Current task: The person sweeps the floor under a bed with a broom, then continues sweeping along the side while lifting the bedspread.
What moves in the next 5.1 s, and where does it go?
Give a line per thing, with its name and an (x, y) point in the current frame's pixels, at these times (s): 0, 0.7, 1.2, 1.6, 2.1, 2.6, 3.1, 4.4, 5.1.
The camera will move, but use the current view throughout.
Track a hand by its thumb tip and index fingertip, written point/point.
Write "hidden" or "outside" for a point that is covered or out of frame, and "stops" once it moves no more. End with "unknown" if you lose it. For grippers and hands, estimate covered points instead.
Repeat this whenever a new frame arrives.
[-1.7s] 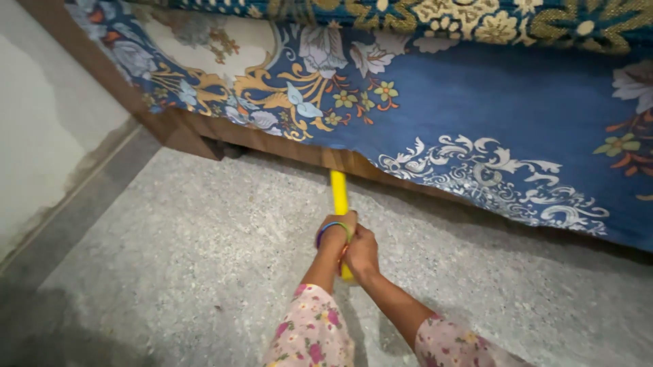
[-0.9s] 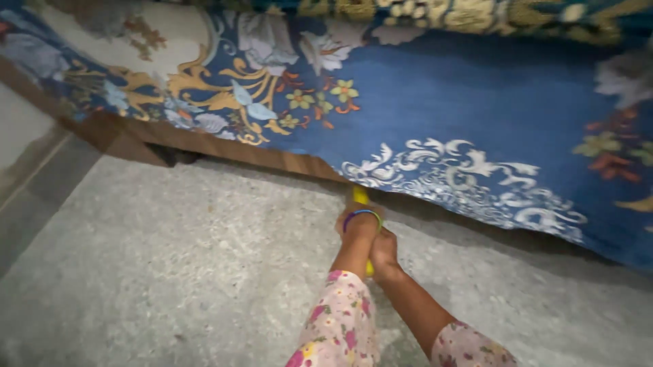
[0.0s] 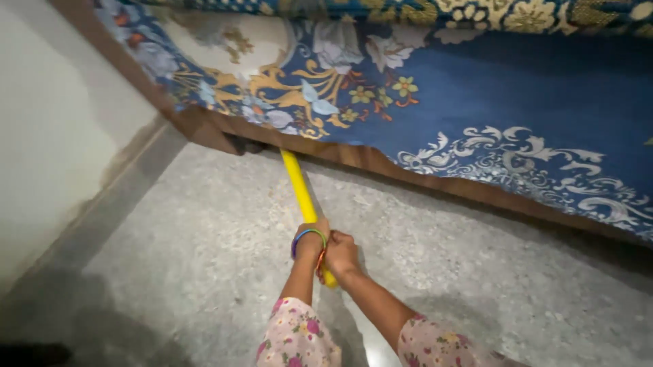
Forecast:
grass broom with yellow handle: (296, 179) (333, 198) (422, 230) (446, 230) (397, 213) (524, 243) (555, 260) (565, 275) outside
left hand: (322, 222)/(318, 233) (364, 229)/(361, 246) (443, 259)/(432, 270) (464, 274)/(451, 281) (425, 256)/(412, 272) (539, 283)/(523, 297) (560, 308)/(530, 313) (583, 325)/(553, 334) outside
right hand: (326, 234)/(318, 243) (367, 239)/(359, 248) (440, 286)/(432, 293) (465, 293)/(453, 304) (431, 284)/(422, 296) (538, 312)/(530, 323) (575, 348)/(558, 332) outside/(578, 358) outside

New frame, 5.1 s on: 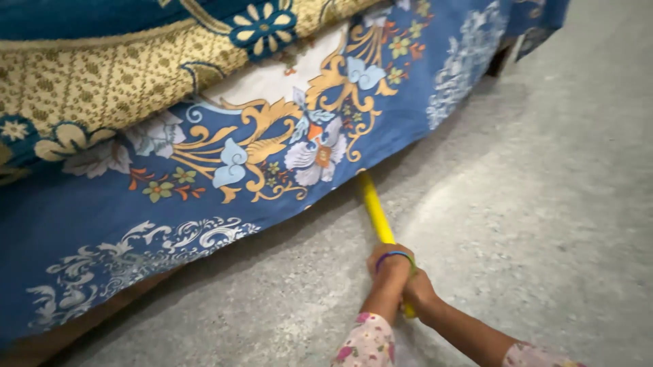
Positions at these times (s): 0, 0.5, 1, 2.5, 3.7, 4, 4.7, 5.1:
grass broom with yellow handle: (371, 200) (311, 228) (332, 221) (441, 161) (412, 160) (440, 145) (475, 141) (449, 159)
left hand: (387, 249)/(376, 263) (344, 254)/(342, 273) (364, 250)/(359, 260) (444, 221)/(422, 235) (425, 195)/(421, 176) (418, 198)/(414, 178) (379, 212)/(374, 191) (389, 214)/(386, 194)
right hand: (391, 276)/(388, 279) (350, 284)/(350, 274) (369, 269)/(364, 272) (444, 244)/(436, 244) (416, 230)/(418, 229) (426, 186)/(429, 196) (443, 200)/(449, 201) (428, 231)/(436, 231)

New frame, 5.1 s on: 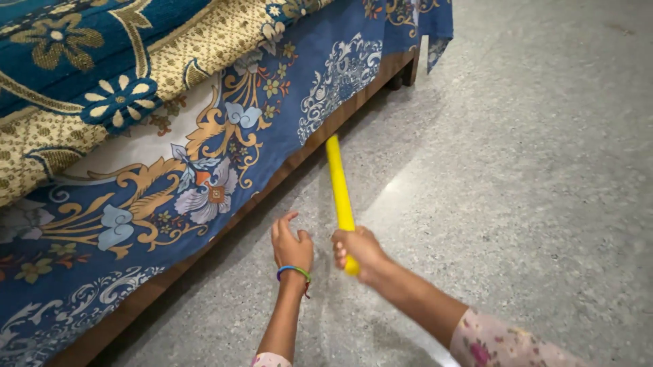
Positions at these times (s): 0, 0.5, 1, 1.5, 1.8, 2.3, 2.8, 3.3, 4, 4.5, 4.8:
grass broom with yellow handle: (337, 170) (351, 180) (337, 202) (293, 239) (330, 209) (168, 345) (278, 236) (336, 198) (346, 179) (326, 193) (242, 281)
left hand: (299, 231)/(293, 213) (305, 233)/(299, 214) (291, 250)/(286, 230) (260, 291)/(261, 269) (253, 293)/(252, 271) (236, 301)/(230, 284) (241, 312)/(238, 291) (279, 290)/(282, 270) (285, 289)/(287, 268) (261, 288)/(262, 265) (235, 306)/(232, 283)
right hand: (333, 238)/(340, 237) (349, 254)/(356, 250) (354, 297)/(359, 291) (354, 306)/(356, 293) (357, 290)/(363, 282) outside/(283, 354) (304, 270)/(318, 277) (357, 265)/(371, 272) (364, 220)/(373, 233) (353, 254)/(360, 252) (316, 310)/(316, 298)

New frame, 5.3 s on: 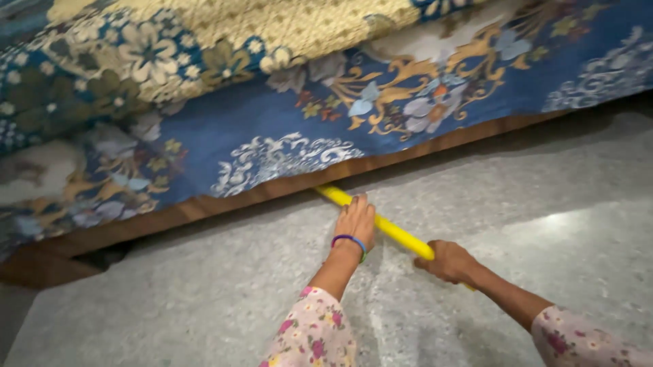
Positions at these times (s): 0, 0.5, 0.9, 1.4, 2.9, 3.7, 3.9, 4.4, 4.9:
grass broom with yellow handle: (345, 201) (337, 202) (290, 234) (288, 211) (264, 247) (238, 273) (230, 250) (221, 260) (209, 288)
left hand: (368, 223)/(369, 210) (348, 227)/(345, 212) (336, 223)/(333, 210) (339, 215)/(324, 207) (351, 230)/(340, 238) (347, 221)/(334, 227) (342, 216)/(332, 226) (326, 233)/(315, 237) (301, 244)/(297, 256)
right hand: (416, 266)/(429, 260) (425, 258)/(427, 242) (414, 277)/(401, 256) (400, 247)/(389, 234) (403, 249)/(388, 234) (363, 262)/(350, 252) (345, 267)/(339, 255) (334, 260)/(329, 254) (334, 257)/(324, 253)

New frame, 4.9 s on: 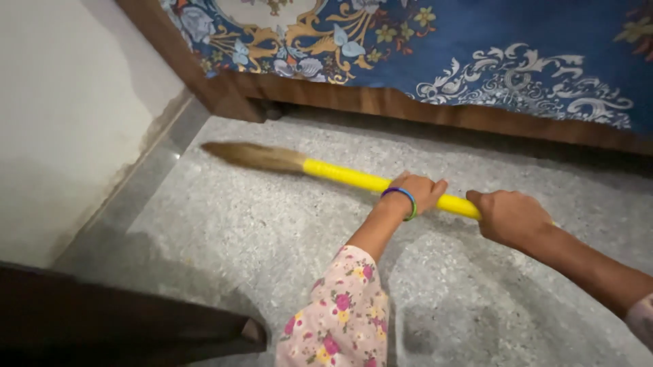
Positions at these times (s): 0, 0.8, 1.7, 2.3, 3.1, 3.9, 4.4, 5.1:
grass broom with yellow handle: (342, 175) (325, 192) (335, 178) (329, 201) (389, 189) (385, 195) (374, 214) (335, 201)
left hand: (447, 184)/(431, 195) (407, 228)/(405, 214) (418, 218)/(415, 206) (426, 221)/(420, 210) (474, 239)/(473, 226) (469, 241)/(467, 226) (446, 249)/(448, 235) (426, 240)/(415, 228)
right hand: (485, 216)/(473, 206) (460, 251)/(448, 225) (473, 237)/(463, 218) (493, 227)/(472, 208) (556, 274)/(538, 245) (553, 278)/(534, 252) (533, 288)/(514, 257) (481, 249)/(465, 226)

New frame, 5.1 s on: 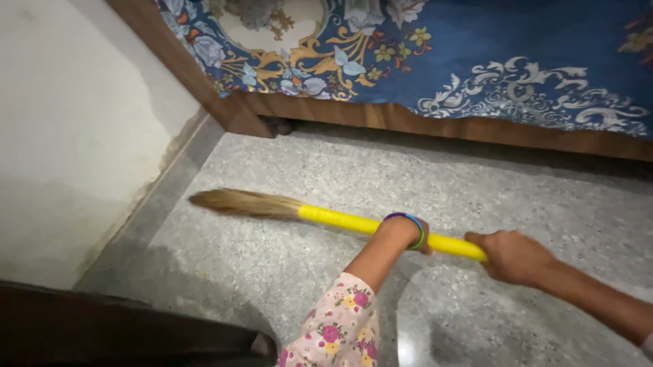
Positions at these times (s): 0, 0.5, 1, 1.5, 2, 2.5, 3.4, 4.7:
grass broom with yellow handle: (338, 219) (318, 188) (318, 200) (311, 215) (359, 181) (376, 201) (408, 182) (540, 204)
left hand: (430, 255)/(419, 243) (411, 218)/(401, 218) (421, 209)/(404, 215) (438, 198)/(413, 208) (454, 200)/(425, 215) (482, 209)/(448, 221) (502, 231)/(480, 211) (596, 298)/(587, 255)
right hand: (485, 264)/(468, 241) (433, 233)/(425, 217) (451, 231)/(436, 212) (438, 253)/(421, 235) (469, 253)/(465, 226) (517, 279)/(513, 258) (485, 268)/(498, 288) (601, 301)/(620, 327)

